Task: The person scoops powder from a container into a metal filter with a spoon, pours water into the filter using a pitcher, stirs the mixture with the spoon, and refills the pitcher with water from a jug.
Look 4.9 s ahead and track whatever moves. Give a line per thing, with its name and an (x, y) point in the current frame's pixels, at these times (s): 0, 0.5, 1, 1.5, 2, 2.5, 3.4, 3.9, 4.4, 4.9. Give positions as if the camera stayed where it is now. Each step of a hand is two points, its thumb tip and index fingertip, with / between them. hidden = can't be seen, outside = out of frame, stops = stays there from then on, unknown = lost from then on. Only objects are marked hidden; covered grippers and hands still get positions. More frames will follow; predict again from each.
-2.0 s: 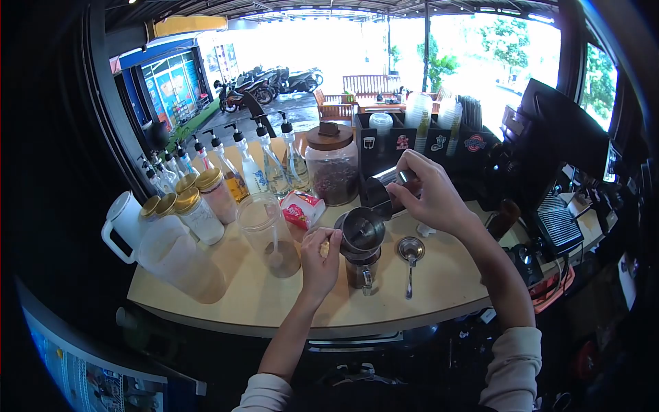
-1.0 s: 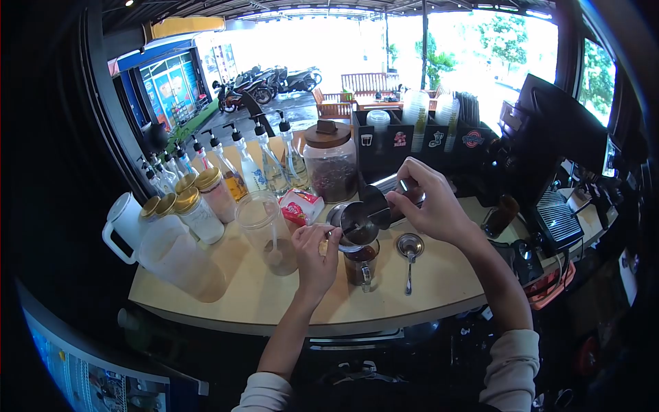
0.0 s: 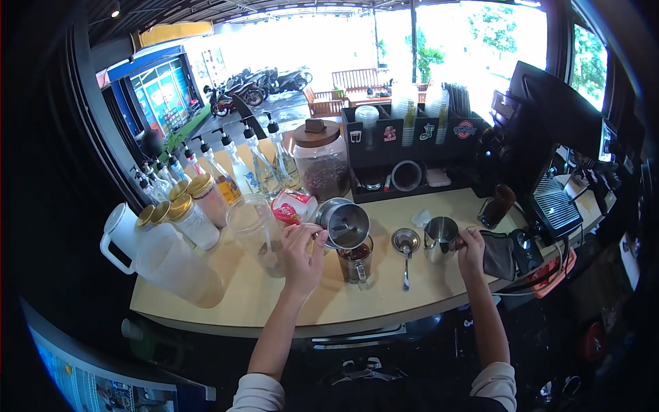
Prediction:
clear plastic powder jar: (257, 235) (257, 235) (257, 235) (257, 235) (265, 235) (264, 231) (263, 234) (269, 230) (273, 240) (278, 243)
left hand: (325, 233)/(322, 235) (323, 226)/(325, 230) (325, 228)/(329, 235) (296, 251)/(292, 244) (280, 265)/(247, 237) (284, 269)/(255, 241) (284, 270)/(257, 242) (282, 268)/(252, 241) (278, 274)/(248, 242) (279, 275)/(252, 241)
right hand: (460, 230)/(466, 234) (464, 239)/(465, 240) (464, 235)/(475, 225) (390, 242)/(397, 226) (261, 220)/(256, 207) (291, 219)/(290, 186) (343, 257)/(358, 200) (273, 236)/(264, 212) (270, 248)/(271, 244) (289, 252)/(278, 249)

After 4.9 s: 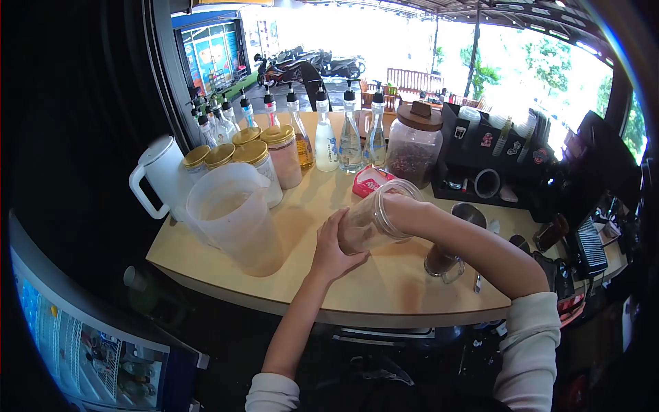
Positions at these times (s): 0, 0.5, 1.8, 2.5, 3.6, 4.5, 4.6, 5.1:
clear plastic powder jar: (375, 218) (375, 217) (371, 214) (359, 207) (345, 205) stops
white plastic spoon: hidden hidden (387, 209) (454, 192) (485, 214) (492, 221) (492, 222) (481, 229)
right hand: (380, 230)/(366, 225) (380, 226)/(368, 220) (400, 214)/(395, 207) (479, 201)/(475, 193) (507, 223)/(504, 212) (513, 231)/(511, 217) (514, 234)/(513, 220) (509, 243)/(507, 225)

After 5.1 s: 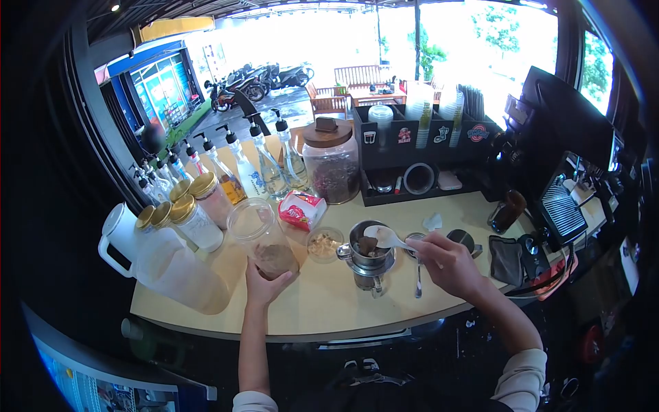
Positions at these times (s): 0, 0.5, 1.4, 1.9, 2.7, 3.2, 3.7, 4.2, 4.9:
small steel pitcher: (459, 244) (459, 244) hidden hidden (452, 251) (443, 242) (414, 212) (403, 207) (392, 206)
white plastic spoon: (396, 241) (403, 236) (268, 223) (278, 253) stops
left hand: (289, 274)/(259, 245) (290, 275)/(260, 244) (292, 283)/(262, 255) (291, 279)/(263, 248) (380, 268)/(349, 225) (382, 268)/(361, 237) stops
right hand: (421, 256)/(410, 240) (433, 254)/(419, 238) (277, 216)/(264, 215) (312, 225)/(292, 217) (482, 252)/(477, 250) (467, 238)/(470, 241) (433, 199)/(446, 197) (411, 195)/(423, 189) (390, 196)/(407, 191)

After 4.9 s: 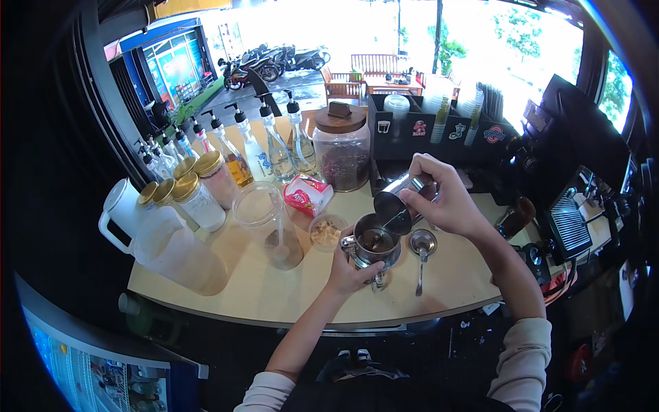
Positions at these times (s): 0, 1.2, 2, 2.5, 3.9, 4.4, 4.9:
small steel pitcher: (403, 202) (395, 200) (409, 204) (440, 223) (242, 287) stops
translucent plastic water jug: (178, 251) (178, 251) (178, 251) (178, 251) (182, 249) (166, 259) (178, 259)
left hand: (384, 265)/(364, 225) (383, 266)/(363, 226) (383, 265)/(362, 226) (372, 262)/(344, 225) (136, 240)/(148, 225) (126, 243)/(135, 227) (143, 241)/(152, 222)
right hand: (402, 192)/(420, 188) (395, 193)/(407, 183) (415, 190)/(432, 186) (470, 202)/(472, 212) (259, 279)/(264, 285) (259, 283)/(262, 290) (268, 281)/(269, 290)

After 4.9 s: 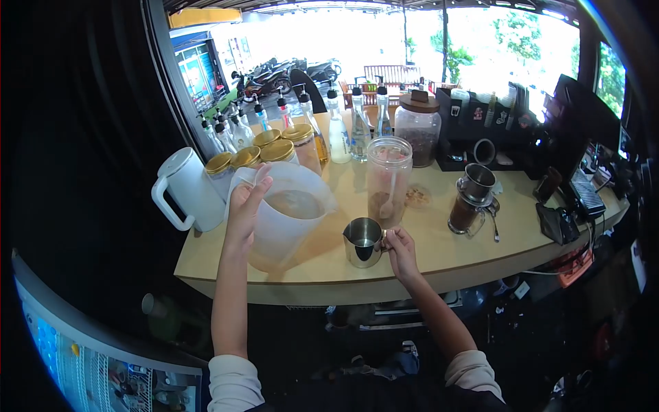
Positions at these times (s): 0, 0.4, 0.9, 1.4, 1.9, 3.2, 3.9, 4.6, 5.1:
small steel pitcher: (364, 242) (367, 240) (372, 239) (374, 239) (373, 239) (373, 239) (349, 231) (360, 225) (417, 231)
translucent plastic water jug: (286, 213) (298, 213) (305, 212) (304, 212) hidden (305, 215) (274, 218) (284, 208) (287, 205)
left hand: (267, 177)/(268, 165) (295, 183)/(293, 165) (306, 183)/(302, 165) (306, 183)/(302, 166) unknown
right hand: (389, 230)/(389, 239) (390, 230)/(392, 237) (395, 229)/(397, 235) (395, 230)/(397, 235) (395, 231)/(398, 236) (394, 230)/(398, 237) (373, 216)/(378, 223) (385, 208)/(391, 217) (445, 217)/(449, 224)

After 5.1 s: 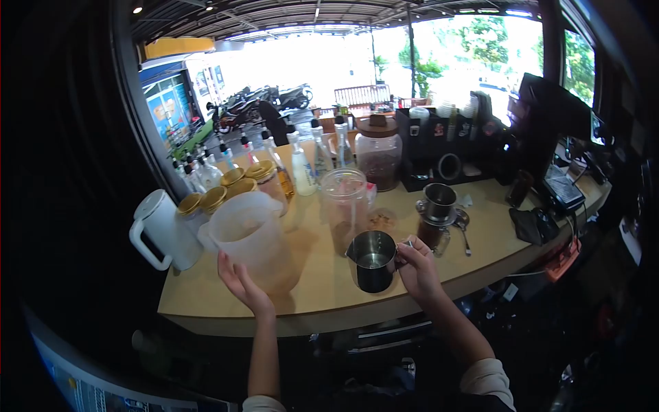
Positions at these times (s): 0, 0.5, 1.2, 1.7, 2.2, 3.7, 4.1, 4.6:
small steel pitcher: (374, 261) (470, 229) (474, 179) (466, 173) (464, 172) (494, 210) (495, 216) (497, 210)
left hand: (237, 263)/(227, 252) (423, 241)/(403, 219) (446, 224)/(424, 202) (446, 223)/(424, 199) (446, 224)/(423, 200) stops
right hand: (401, 243)/(406, 250) (498, 209)/(495, 212) (489, 162)/(494, 163) (476, 155)/(483, 154) (473, 155)/(481, 154) (509, 198)/(515, 203) (510, 207)/(513, 210) (473, 243)/(467, 240)

